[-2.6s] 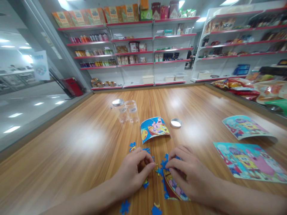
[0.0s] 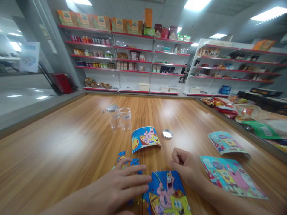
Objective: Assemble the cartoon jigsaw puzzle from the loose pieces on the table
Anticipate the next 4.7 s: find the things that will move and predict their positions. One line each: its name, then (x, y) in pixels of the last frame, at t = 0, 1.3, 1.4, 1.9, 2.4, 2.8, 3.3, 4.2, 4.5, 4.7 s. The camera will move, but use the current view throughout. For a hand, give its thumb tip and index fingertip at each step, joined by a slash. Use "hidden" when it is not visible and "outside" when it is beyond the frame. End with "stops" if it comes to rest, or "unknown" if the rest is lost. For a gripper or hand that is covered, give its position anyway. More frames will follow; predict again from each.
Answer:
left hand: outside/(154, 190) outside/(154, 209) (136, 199)/(141, 200) (99, 187)/(109, 205) (106, 157)/(114, 174) (109, 148)/(118, 149) (113, 152)/(125, 144) (118, 156)/(130, 152) (111, 150)/(122, 148) (109, 147)/(118, 144)
right hand: (171, 163)/(180, 164) (167, 174)/(179, 182) (166, 168)/(173, 176) (190, 159)/(184, 185) (181, 148)/(177, 161) (177, 149)/(174, 149) (173, 152)/(171, 150) (161, 186)/(154, 176) (165, 172)/(159, 166) (166, 170)/(160, 166)

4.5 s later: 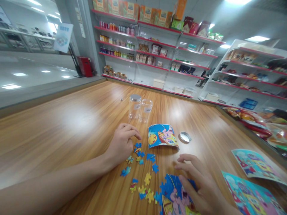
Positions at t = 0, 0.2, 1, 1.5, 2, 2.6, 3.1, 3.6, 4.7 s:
blue puzzle edge piece with a thin pale line: (151, 158) (151, 158) (151, 158) (151, 158) (151, 158) (151, 158) (151, 158) (151, 158) (164, 171)
left hand: (128, 139)/(139, 140) (126, 135)/(134, 135) (138, 140)/(142, 142) (140, 141)/(142, 141) (141, 141)/(141, 141) (144, 146)/(146, 145) (147, 166)/(155, 161) (148, 176)/(146, 181) (160, 174)/(165, 176)
right hand: (183, 178)/(177, 169) (184, 176)/(178, 170) (185, 175)/(181, 175) (185, 174)/(181, 175) (186, 175)/(181, 176) (186, 175)/(181, 177) (183, 182)/(177, 181) (181, 187)/(170, 178) (179, 182)/(170, 180)

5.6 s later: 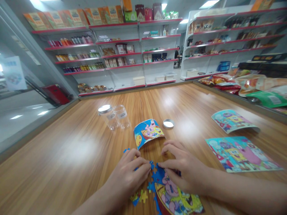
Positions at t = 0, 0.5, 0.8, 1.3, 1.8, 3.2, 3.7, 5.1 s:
right hand: (168, 168)/(159, 169) (168, 168)/(159, 169) (168, 168)/(159, 169) (167, 168)/(159, 170) (168, 168)/(159, 170) (169, 163)/(163, 153) (168, 163)/(163, 153) (169, 160)/(162, 152)

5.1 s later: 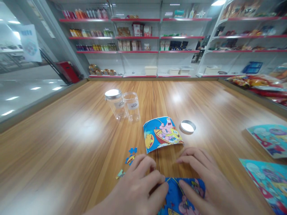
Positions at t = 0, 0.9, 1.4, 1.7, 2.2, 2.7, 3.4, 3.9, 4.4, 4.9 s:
blue puzzle edge piece with a thin pale line: (168, 182) (162, 179) (162, 179) (160, 178) stops
small blue puzzle piece: (133, 150) (133, 150) (133, 150) (133, 150) (133, 150) (133, 150) (133, 150) (134, 151) (131, 160) (131, 160)
left hand: (167, 186)/(169, 189) (159, 182)/(166, 181) (156, 183)/(164, 179) (123, 142)/(130, 140) (131, 170)/(140, 165) (130, 142)/(133, 143) (132, 144)/(135, 144) (135, 151)/(132, 152) outside outside
right hand: (187, 176)/(179, 165) (188, 179)/(181, 166) (188, 178)/(180, 164) (189, 181)/(181, 166) (188, 184)/(182, 167) stops

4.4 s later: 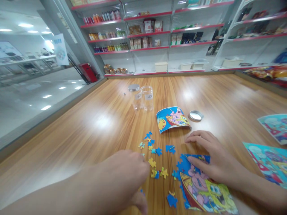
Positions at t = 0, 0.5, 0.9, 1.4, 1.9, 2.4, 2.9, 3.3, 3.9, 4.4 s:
small blue puzzle piece: (149, 134) (149, 134) (149, 134) (149, 134) (174, 150) (182, 158) (179, 157) (182, 158) (180, 159) (182, 158)
plain blue knobbed puzzle piece: (141, 192) (150, 193) (150, 189) stops
left hand: (147, 204)/(141, 185) (146, 192)/(150, 189) (149, 130)/(153, 131) (147, 135)/(149, 135) (169, 147)/(171, 149) (176, 154)/(178, 157) (177, 160)/(179, 156) (177, 156)/(180, 160) (174, 151)/(180, 153) (173, 161)/(185, 165)
right hand: (192, 155)/(187, 144) (193, 155)/(188, 144) (193, 156)/(188, 145) (193, 155)/(188, 144) (193, 158)/(188, 145) (193, 158)/(188, 145) (193, 157)/(188, 145) (192, 157)/(188, 144) (192, 157)/(188, 144) (192, 157)/(191, 152)

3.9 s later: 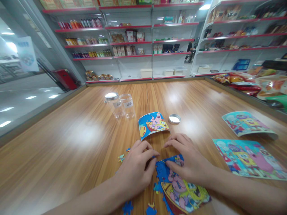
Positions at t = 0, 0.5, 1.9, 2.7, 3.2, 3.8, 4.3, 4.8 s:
left hand: (154, 158)/(160, 158) (152, 169)/(165, 170) (152, 157)/(151, 157) (153, 160)/(155, 159) (152, 162)/(154, 162) (151, 164)/(159, 160) (152, 163)/(158, 160) (153, 163)/(155, 160)
right hand: (172, 160)/(166, 148) (171, 161)/(170, 156) stops

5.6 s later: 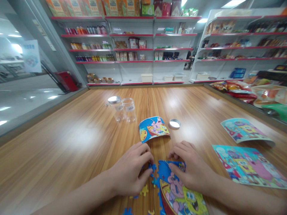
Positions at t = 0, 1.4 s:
left hand: (149, 170)/(153, 167) (157, 171)/(152, 168)

